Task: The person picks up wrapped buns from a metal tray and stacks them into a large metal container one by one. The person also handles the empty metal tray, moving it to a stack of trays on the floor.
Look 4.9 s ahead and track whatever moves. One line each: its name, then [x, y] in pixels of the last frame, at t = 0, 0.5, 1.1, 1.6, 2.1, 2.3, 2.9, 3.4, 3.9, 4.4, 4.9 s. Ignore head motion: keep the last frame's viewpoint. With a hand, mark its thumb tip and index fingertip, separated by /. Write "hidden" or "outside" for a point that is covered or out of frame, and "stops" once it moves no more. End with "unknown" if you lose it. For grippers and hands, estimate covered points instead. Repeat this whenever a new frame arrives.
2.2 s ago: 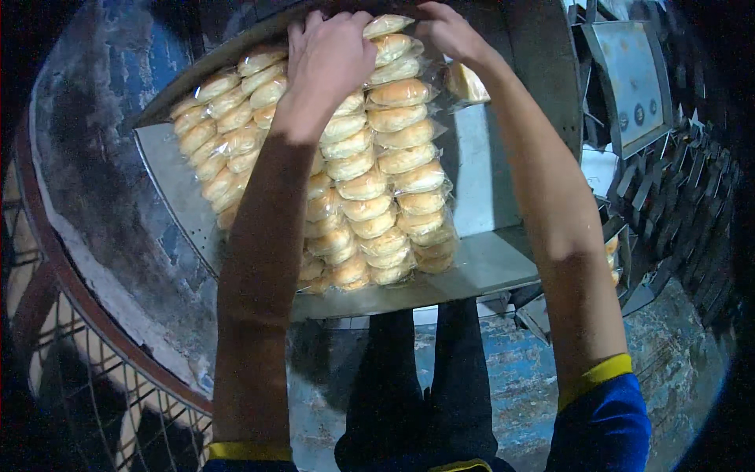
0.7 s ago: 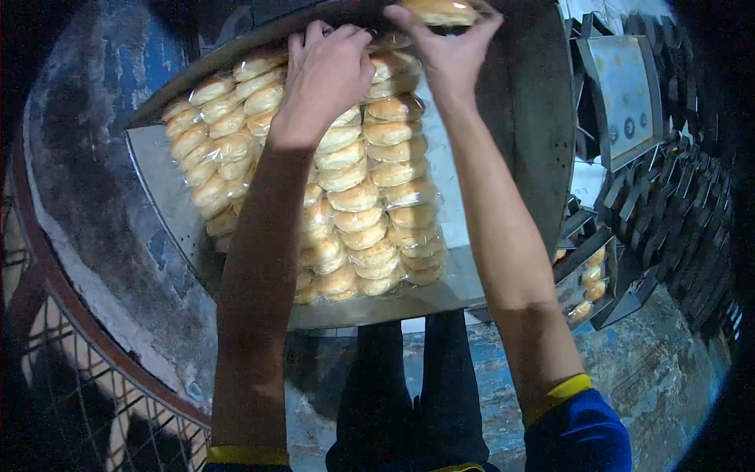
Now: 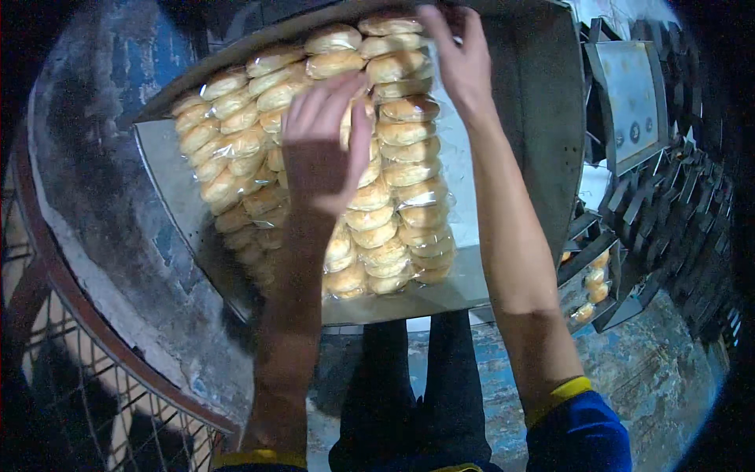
wrapped bun: [392, 24] [407, 22] stops
stack of wrapped buns: hidden hidden [616, 305] [596, 283] [607, 263] [610, 293] [612, 318] [601, 324] [609, 330] [522, 259] [472, 239]
left hand: [357, 105]/[362, 82] [398, 349]/[399, 335] [476, 407]/[470, 395] [592, 286]/[581, 278] [600, 257]/[599, 252] [604, 282]/[596, 275] [610, 306]/[603, 297] [606, 322]/[594, 301] [610, 350]/[604, 310] [501, 212]/[514, 214] [462, 358]/[457, 330]
right hand: [425, 4]/[456, 6] [456, 84]/[437, 62] [567, 335]/[565, 324] [587, 280]/[597, 265] [603, 263]/[613, 249] [607, 291]/[614, 283] [613, 316]/[608, 309] [597, 319]/[592, 309] [604, 341]/[596, 320] [518, 209]/[482, 219] [459, 186]/[446, 209]

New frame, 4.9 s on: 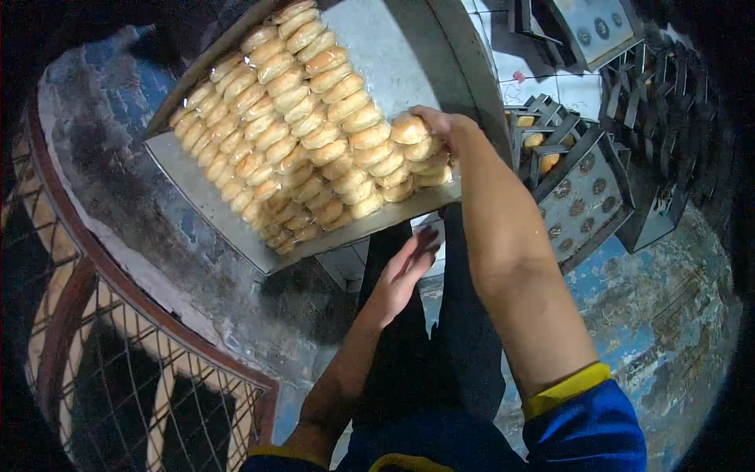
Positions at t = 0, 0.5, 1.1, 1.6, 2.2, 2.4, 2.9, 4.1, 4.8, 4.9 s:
metal baking tray: [578, 205] [578, 205] [584, 211] [611, 213] [591, 10] [584, 18] [594, 20] stops
stack of wrapped buns: hidden hidden hidden hidden hidden hidden [568, 169] [568, 225] [556, 250] [557, 247]
left hand: [423, 254]/[423, 234] [419, 255]/[425, 234] [520, 178]/[520, 170] [530, 159]/[528, 146] [522, 166]/[522, 154] [527, 167]/[528, 152] [540, 153]/[535, 141] [561, 228]/[562, 204] [555, 255]/[549, 236] [557, 252]/[550, 231]
right hand: [400, 112]/[404, 137] [460, 92]/[466, 116] [528, 235]/[522, 227] [561, 291]/[562, 281] [586, 28]/[584, 36] [571, 36]/[569, 49] [554, 192]/[541, 187] [569, 232]/[549, 228] [555, 255]/[545, 252] [556, 254]/[548, 247]

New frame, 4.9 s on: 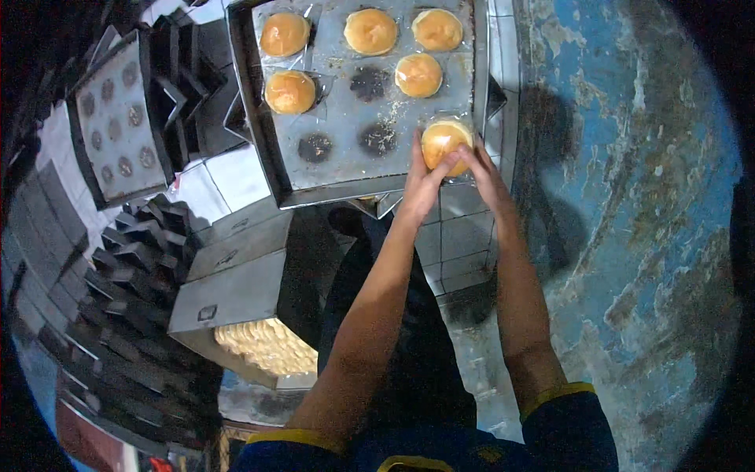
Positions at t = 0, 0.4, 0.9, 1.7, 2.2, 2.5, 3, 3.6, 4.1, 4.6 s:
stack of wrapped buns: [447, 145] [417, 153] [276, 109] [227, 383] [237, 348] [237, 342] [245, 326] [241, 344] hidden hidden
stack of wrapped buns: [285, 33] [285, 33] [285, 33] [285, 33] [285, 33] [285, 33] [285, 33] [285, 33] [285, 33] [323, 23]
left hand: [453, 153]/[429, 133] [434, 175]/[405, 140] [269, 119]/[284, 100] [251, 396]/[239, 357] [227, 347]/[239, 320] [225, 350]/[252, 345] [222, 299]/[231, 290] [229, 311]/[223, 304] [233, 233]/[229, 207] [306, 25]/[295, 30]
right hand: [462, 148]/[467, 129] [441, 156]/[441, 122] [282, 93]/[288, 73] [224, 387]/[206, 348] [216, 339]/[240, 322] [224, 314]/[246, 309] [218, 319]/[229, 289] [227, 346]/[222, 315] [317, 32]/[332, 23] [316, 14]/[353, 10]

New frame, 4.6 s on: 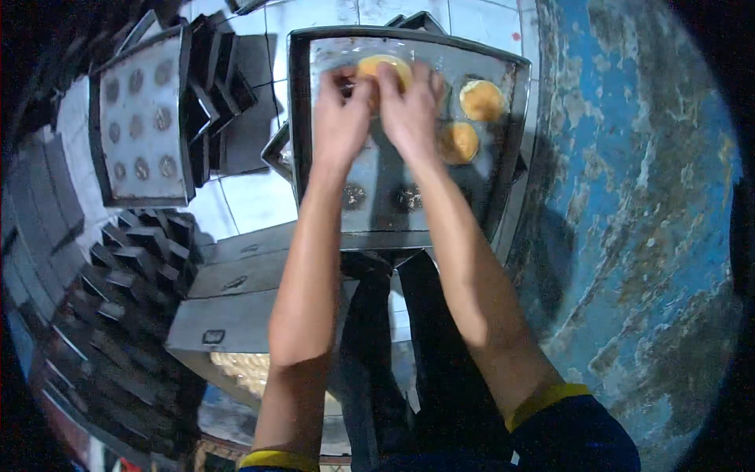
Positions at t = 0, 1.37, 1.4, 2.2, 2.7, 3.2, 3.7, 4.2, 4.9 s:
stack of wrapped buns: [383, 78] [465, 153] [468, 152] [428, 212] [440, 179] [475, 110] [303, 318] [211, 365] [207, 327]
left hand: [370, 77]/[351, 75] [461, 173]/[456, 127] [466, 172]/[465, 129] [436, 228]/[418, 182] [447, 198]/[433, 150] [510, 111]/[478, 77] [298, 414]/[244, 324] [213, 394]/[212, 374] [207, 360]/[208, 359]
right hand: [381, 68]/[411, 68] [471, 166]/[458, 160] [478, 168]/[462, 163] [433, 221]/[443, 210] [449, 187]/[454, 184] [512, 114]/[487, 104] [345, 375]/[336, 312] [207, 389]/[190, 355] [198, 328]/[208, 311]

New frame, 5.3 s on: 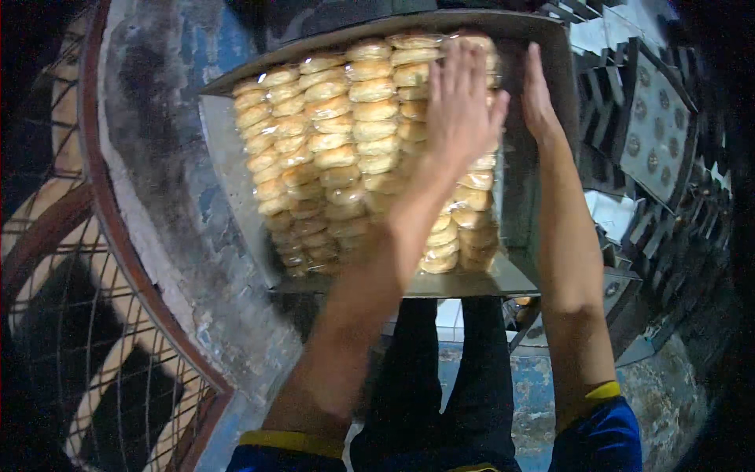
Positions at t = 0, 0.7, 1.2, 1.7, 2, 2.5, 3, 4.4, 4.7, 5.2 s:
metal baking tray: [610, 297] [610, 297] [610, 297] [555, 297] [572, 300] [657, 269] [670, 140] hidden [669, 145] [669, 145]
stack of wrapped buns: hidden hidden hidden hidden hidden hidden hidden [554, 284] [550, 301] [556, 306]
left hand: [507, 95]/[476, 48] [371, 216]/[363, 178] [482, 265]/[499, 229] [565, 279]/[573, 261] [547, 268]/[553, 252] [551, 277]/[550, 269] [546, 278]/[548, 268] [550, 283]/[547, 283] [550, 300]/[543, 297] [567, 312]/[557, 299]
right hand: [536, 47]/[510, 45] [548, 181]/[523, 142] [585, 276]/[569, 249] [502, 339]/[496, 334] [507, 354]/[507, 348] [599, 352]/[602, 343] [654, 193]/[646, 192] [559, 285]/[568, 273] [552, 304]/[560, 298] [561, 307]/[555, 303]

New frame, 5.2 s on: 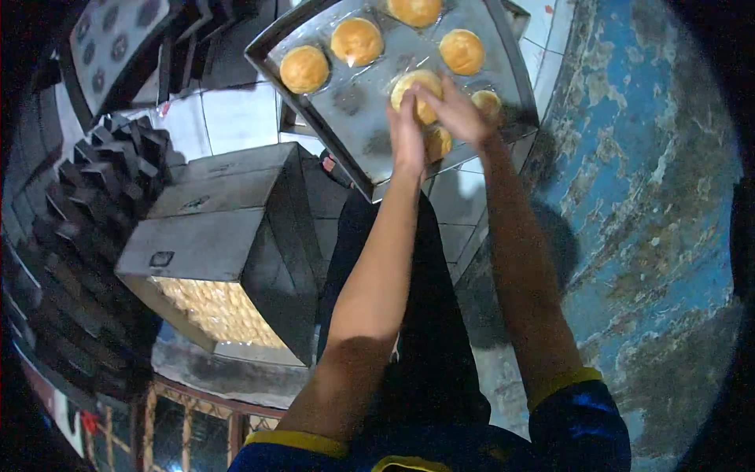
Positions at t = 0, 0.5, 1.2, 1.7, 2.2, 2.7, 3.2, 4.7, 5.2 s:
stack of wrapped buns: [416, 94] [474, 47] [559, 146] [498, 116] [481, 115] [230, 344] [225, 293] [227, 245] [238, 243]
left hand: [408, 90]/[406, 86] [465, 44]/[470, 49] [560, 180]/[524, 140] [510, 121]/[469, 105] [493, 141]/[440, 104] [248, 368]/[254, 314] [220, 313]/[234, 274] [216, 276]/[238, 265] [242, 268]/[238, 260]
right hand: [414, 89]/[437, 73] [473, 54]/[477, 10] [570, 182]/[577, 130] [508, 114]/[512, 104] [506, 126]/[498, 117] [230, 374]/[186, 316] [200, 308]/[219, 261] [225, 239]/[224, 212] [227, 241]/[235, 223]

